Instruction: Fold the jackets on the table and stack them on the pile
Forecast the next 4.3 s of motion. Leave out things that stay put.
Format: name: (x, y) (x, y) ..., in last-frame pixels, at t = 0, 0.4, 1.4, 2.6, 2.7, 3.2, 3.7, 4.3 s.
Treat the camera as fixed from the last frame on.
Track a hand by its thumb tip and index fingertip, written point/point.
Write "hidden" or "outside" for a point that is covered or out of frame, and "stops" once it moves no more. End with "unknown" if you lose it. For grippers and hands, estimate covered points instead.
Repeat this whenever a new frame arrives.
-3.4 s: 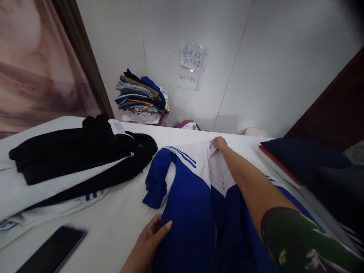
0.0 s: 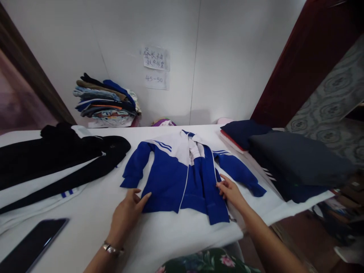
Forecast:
blue and white zip-up track jacket: (188, 173) (190, 174) (185, 170) (182, 173) (182, 172) (182, 177) (181, 177) (181, 172)
left hand: (150, 193)/(141, 194) (205, 209)/(203, 209) (189, 186)/(186, 190) (178, 193)/(179, 190) (178, 194)/(179, 191) (141, 161)/(133, 155) (129, 153)/(130, 152) unknown
right hand: (217, 183)/(218, 174) (213, 169)/(213, 159) (193, 128)/(192, 130) (237, 148)/(234, 146) (236, 144)/(233, 142) (199, 146)/(200, 143) (201, 146)/(202, 143) (213, 183)/(215, 174)

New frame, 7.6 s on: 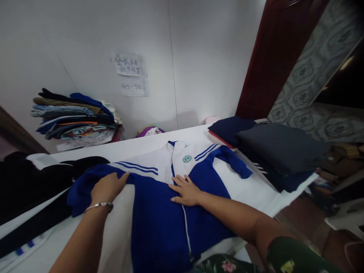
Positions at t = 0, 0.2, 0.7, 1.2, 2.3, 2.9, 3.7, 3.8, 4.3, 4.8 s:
blue and white zip-up track jacket: (179, 193) (179, 193) (178, 190) (179, 192) (185, 195) (185, 193) (173, 201) (173, 201) (173, 204) (175, 202)
left hand: (132, 170)/(125, 175) (171, 178)/(169, 171) (182, 189)/(181, 177) (182, 189)/(181, 178) (204, 139)/(204, 141) unknown
right hand: (171, 202)/(168, 186) (179, 184)/(176, 172) (239, 164)/(239, 161) (248, 139)/(241, 133) (224, 173)/(222, 167) (223, 194)/(221, 193) (187, 217)/(180, 205) (190, 206)/(182, 198) (189, 193)/(185, 183) (196, 182)/(194, 173)

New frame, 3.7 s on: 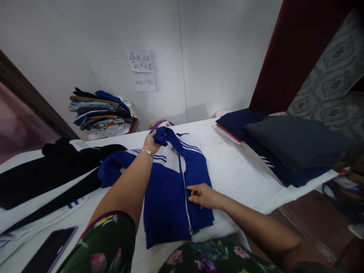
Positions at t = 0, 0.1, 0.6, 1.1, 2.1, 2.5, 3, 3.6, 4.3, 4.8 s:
blue and white zip-up track jacket: (177, 184) (178, 185) (177, 187) (180, 185) (179, 186) (179, 185) (180, 185) (180, 185) (183, 184) (185, 189)
left hand: (157, 130)/(163, 129) (156, 132)/(162, 132) (175, 136)/(174, 140) (195, 178)/(189, 175) (198, 177)/(191, 184) (194, 178)/(190, 189) (191, 178)/(188, 178) (202, 193)/(196, 180) (203, 196)/(198, 181) (148, 168)/(144, 163)
right hand: (189, 198)/(184, 188) (192, 188)/(185, 181) (192, 178)/(189, 170) (199, 169)/(198, 161) (204, 159)/(200, 160) (201, 170)/(201, 173) (204, 162)/(204, 154) (187, 151)/(191, 146) (185, 151)/(189, 146) (187, 167)/(189, 158)

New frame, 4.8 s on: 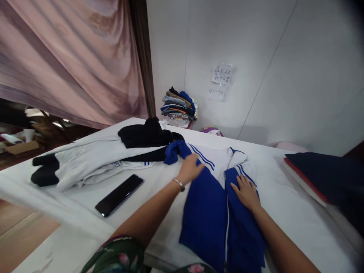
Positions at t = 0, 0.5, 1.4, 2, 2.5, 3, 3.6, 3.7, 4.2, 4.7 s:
blue and white zip-up track jacket: (221, 205) (220, 204) (221, 206) (221, 205) (225, 204) (233, 207) (233, 203) (232, 202) stops
left hand: (204, 166)/(201, 159) (168, 148)/(168, 147) (218, 160)/(226, 152) (203, 175)/(197, 158) (203, 199)/(202, 193) (236, 217)/(230, 207) (222, 177)/(223, 184) (222, 177)/(222, 184) (231, 200)/(226, 198) (222, 196)/(220, 197)
right hand: (232, 185)/(237, 176) (232, 184)/(236, 176) (230, 151)/(214, 150) (230, 144)/(223, 145) (263, 124)/(252, 125) (296, 129)/(290, 130) (253, 205)/(242, 196) (244, 218)/(228, 206) (238, 186)/(236, 176) (229, 187)/(228, 177)

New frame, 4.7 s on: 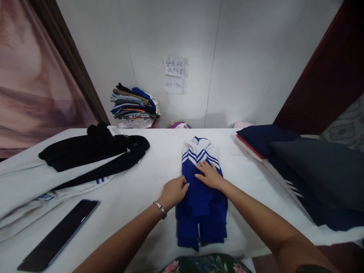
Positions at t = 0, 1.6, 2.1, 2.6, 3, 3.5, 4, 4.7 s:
blue and white zip-up track jacket: (201, 188) (203, 190) (159, 199) (160, 199) (177, 202) (181, 202) (184, 200) (194, 200)
left hand: (189, 186)/(188, 187) (200, 202)/(195, 188) (132, 200)/(141, 187) (130, 203)/(140, 191) (145, 196)/(158, 184) (167, 194)/(167, 181) (167, 200)/(165, 187) (127, 204)/(118, 204)
right hand: (195, 175)/(195, 166) (216, 194)/(212, 188) (191, 214)/(185, 203) (205, 159)/(209, 157) (237, 177)/(237, 176) (216, 173)/(216, 162) (210, 174)/(212, 165) (175, 202)/(173, 184)

